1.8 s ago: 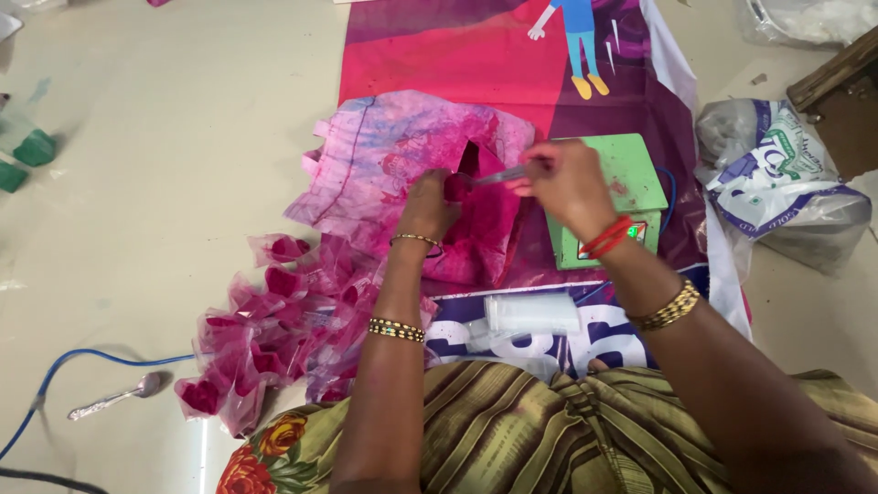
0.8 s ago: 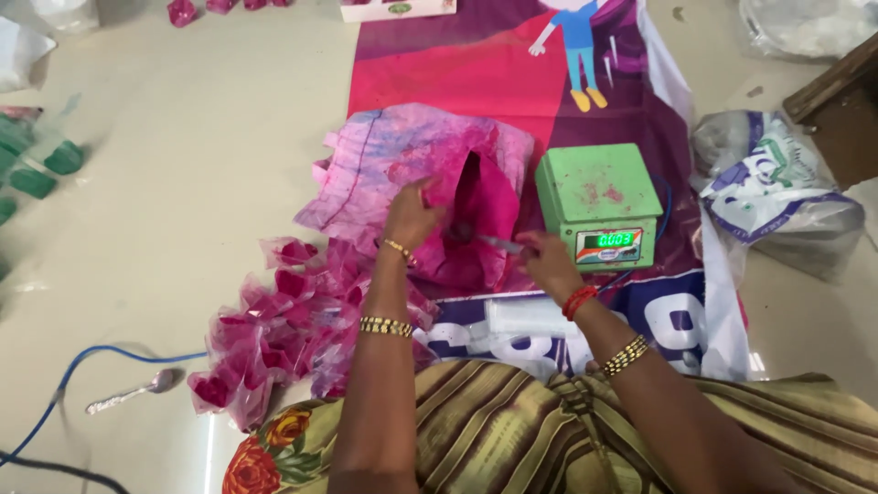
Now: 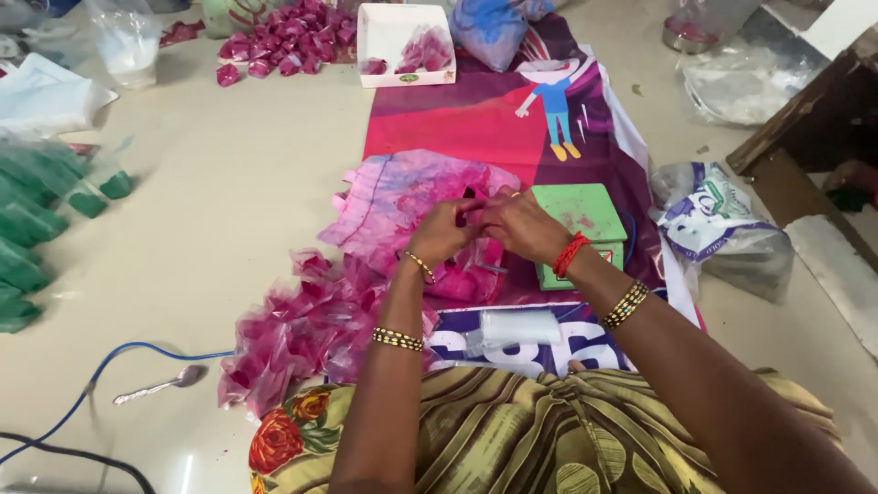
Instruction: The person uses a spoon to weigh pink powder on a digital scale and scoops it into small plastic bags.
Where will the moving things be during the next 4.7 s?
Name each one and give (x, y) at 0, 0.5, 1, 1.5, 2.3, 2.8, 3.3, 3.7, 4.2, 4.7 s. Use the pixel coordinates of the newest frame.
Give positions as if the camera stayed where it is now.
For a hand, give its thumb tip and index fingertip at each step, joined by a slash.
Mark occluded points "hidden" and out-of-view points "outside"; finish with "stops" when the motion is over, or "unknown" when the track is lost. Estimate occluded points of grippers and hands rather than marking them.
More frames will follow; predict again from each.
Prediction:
small clear bag of pink powder: (472, 215) (481, 223) (505, 240) (532, 254) (585, 194) (603, 193) stops
left hand: (481, 228)/(491, 212) (439, 251)/(428, 231) (482, 241)/(493, 225) (492, 247)/(495, 243) (460, 259)/(474, 261) (464, 257)/(475, 259) (462, 264)/(471, 269) (466, 284)/(470, 290) (465, 297)/(468, 297) (459, 285)/(459, 283)
right hand: (489, 233)/(480, 227) (493, 221)/(491, 218) (527, 190)/(523, 192) (551, 232)/(550, 231) (608, 179)/(605, 181) (615, 211)/(612, 217) (636, 254)/(632, 250) (628, 259)/(626, 254) (568, 300)/(566, 301) (529, 309)/(521, 302)

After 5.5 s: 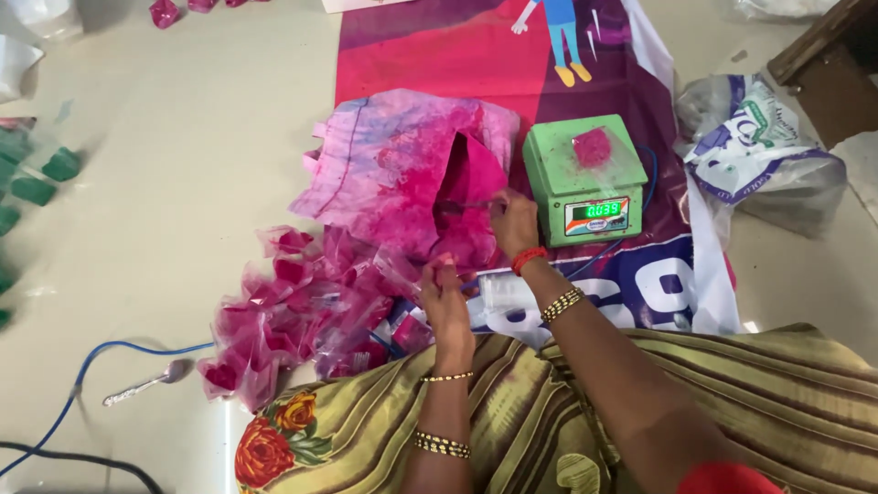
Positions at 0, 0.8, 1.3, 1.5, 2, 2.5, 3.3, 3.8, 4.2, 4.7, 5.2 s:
metal spoon: (471, 206) (472, 211) (494, 203) (489, 207) (588, 234) (673, 200) (656, 191) (678, 199) (718, 183) (662, 199) (469, 208)
left hand: (447, 262)/(452, 256) (448, 262)/(453, 257) (450, 261)/(453, 256) (445, 259)/(449, 257) (437, 260)/(439, 260) (437, 259)/(438, 260) (439, 259)/(440, 258) (462, 270)/(460, 269) (459, 270)/(461, 276) (465, 270)/(467, 276) (469, 262)/(472, 264)
right hand: (495, 204)/(493, 198) (497, 200)/(489, 196) (521, 200)/(516, 196) (523, 206)/(518, 203) (641, 244)/(629, 240) (717, 207)/(705, 207) (694, 214)/(686, 201) (723, 233)/(714, 229) (766, 236)/(753, 228) (699, 240)/(690, 229) (495, 216)/(485, 211)

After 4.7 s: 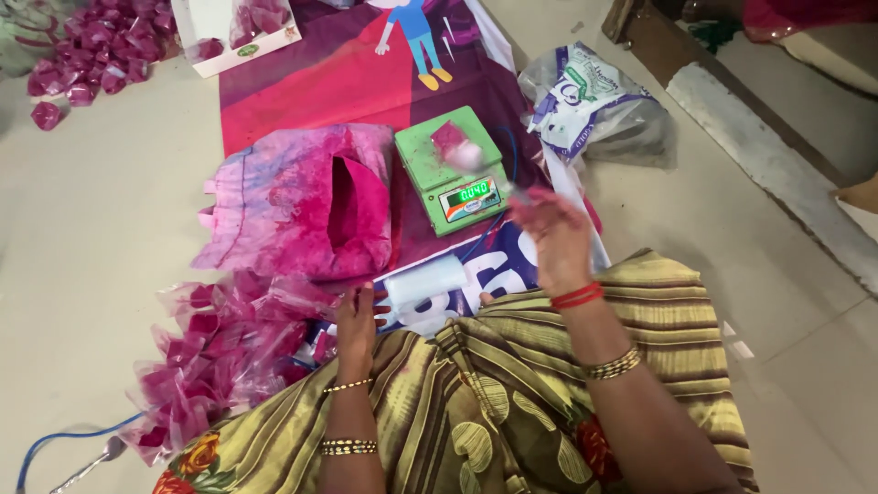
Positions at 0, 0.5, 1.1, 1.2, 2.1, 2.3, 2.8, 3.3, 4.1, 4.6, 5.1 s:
metal spoon: (491, 176) (362, 225) (350, 237) stops
small clear bag of pink powder: (449, 141) (449, 141) (449, 141) (449, 141) (415, 217) (395, 236) (118, 299) (159, 317) (168, 296) stops
left hand: (367, 283)/(376, 288) (368, 275)/(376, 276) (366, 275)/(377, 277) (367, 274)/(378, 277) (368, 280)/(373, 277) (384, 277)/(383, 273) (403, 277)/(388, 255) (379, 273)/(370, 259) (330, 285)/(316, 281) (369, 298)/(360, 295) (375, 297)/(369, 292)
right hand: (544, 202)/(534, 195) (393, 227)/(384, 224) (457, 197)/(460, 186) (462, 185)/(473, 166) (424, 188)/(420, 190) (390, 213)/(397, 209) (110, 276)/(123, 270) (155, 313)/(168, 310) (401, 312)/(396, 300) (428, 288)/(422, 263) (430, 279)/(423, 283)

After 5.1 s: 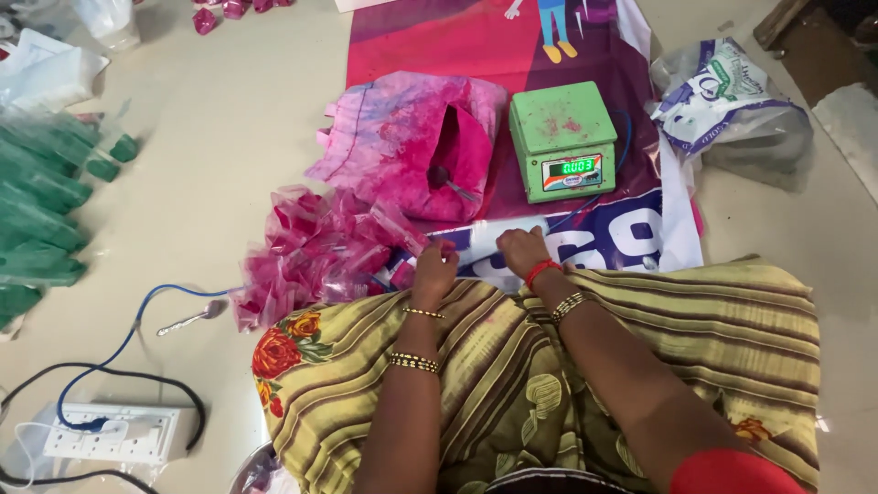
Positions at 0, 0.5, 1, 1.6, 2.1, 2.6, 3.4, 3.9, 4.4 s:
small clear plastic bag: (502, 233) (488, 222) (468, 220) (465, 247) (467, 248) (466, 249) (480, 243) (482, 231) (492, 229)
left hand: (455, 253)/(450, 247) (463, 251)/(456, 241) (475, 253)/(468, 238) (450, 234)/(438, 247) (455, 233)/(448, 249) (455, 232)/(447, 250) (485, 240)/(470, 237) (474, 243)/(469, 228) (503, 261)/(505, 248)
right hand: (511, 249)/(503, 252) (498, 231)/(500, 227) (487, 228)/(485, 211) (477, 259)/(470, 234) (477, 255)/(468, 234) (481, 260)/(467, 241) (491, 245)/(495, 240) (484, 241)/(493, 241) (510, 239)/(517, 220)

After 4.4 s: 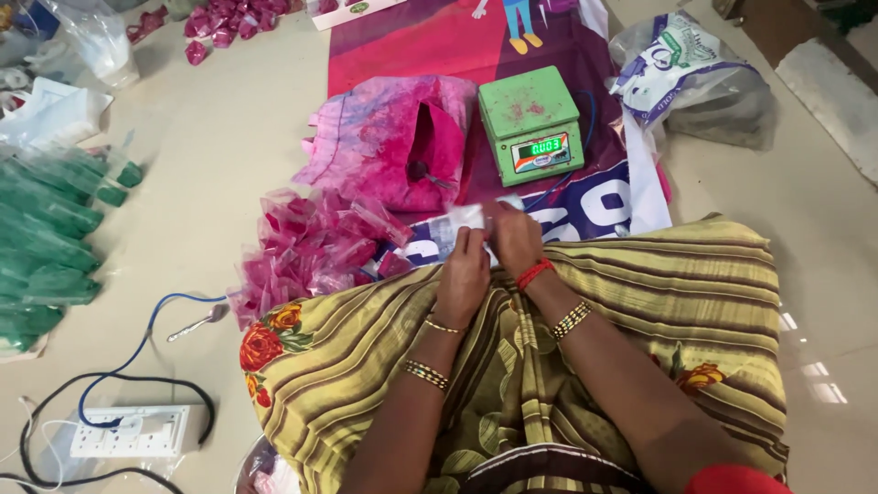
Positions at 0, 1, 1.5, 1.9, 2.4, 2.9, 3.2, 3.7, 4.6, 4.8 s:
metal spoon: (431, 177) (431, 177) (431, 177) (431, 177) (427, 190) (424, 200) (426, 206) (425, 184) (423, 141) (416, 138)
small clear plastic bag: (468, 220) (458, 219) (469, 229) (444, 209) (407, 202) (368, 207) (368, 204) (369, 201) (364, 207) (359, 205)
left hand: (479, 249)/(480, 236) (444, 232)/(436, 230) (477, 263)/(446, 190) (472, 233)/(443, 188) (431, 212)/(407, 184) (396, 203)/(373, 203) (393, 201)/(367, 200) (393, 197)/(369, 196) (389, 202)/(360, 203) (386, 200)/(355, 203)
right hand: (487, 228)/(492, 210) (478, 220)/(477, 208) (493, 222)/(485, 212) (462, 169)/(461, 153) (434, 151)/(435, 146) (426, 219)/(440, 212) (433, 217)/(443, 214) (436, 139)/(431, 127) (437, 146)/(423, 137) (422, 133)/(413, 126)

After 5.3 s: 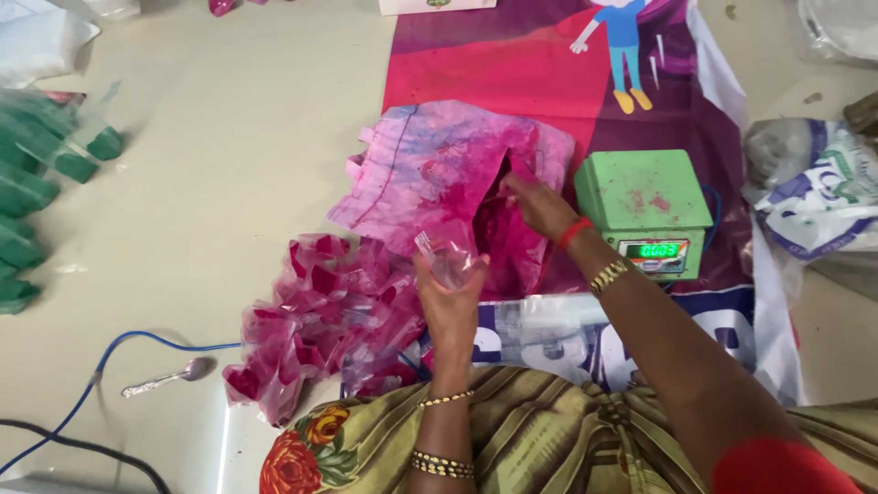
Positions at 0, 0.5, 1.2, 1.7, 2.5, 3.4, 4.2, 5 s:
metal spoon: (499, 196) (520, 220) (529, 207) (532, 226) (557, 180) (521, 163) (527, 230) (541, 207)
small clear plastic bag: (447, 255) (457, 247) (469, 191) (471, 191) (477, 195) (473, 184) (464, 181) (465, 182)
left hand: (487, 256)/(446, 248) (498, 256)/(449, 236) (484, 214)/(449, 179) (484, 215)/(450, 177) (474, 219)/(456, 183) (488, 204)/(456, 170) (481, 199)/(437, 163) (476, 205)/(439, 169)
right hand: (526, 201)/(506, 187) (544, 223)/(534, 213) (555, 203)/(548, 198) (557, 227)/(549, 224) (601, 178)/(592, 176) (576, 183)/(554, 169) (551, 223)/(544, 220) (580, 208)/(570, 206)

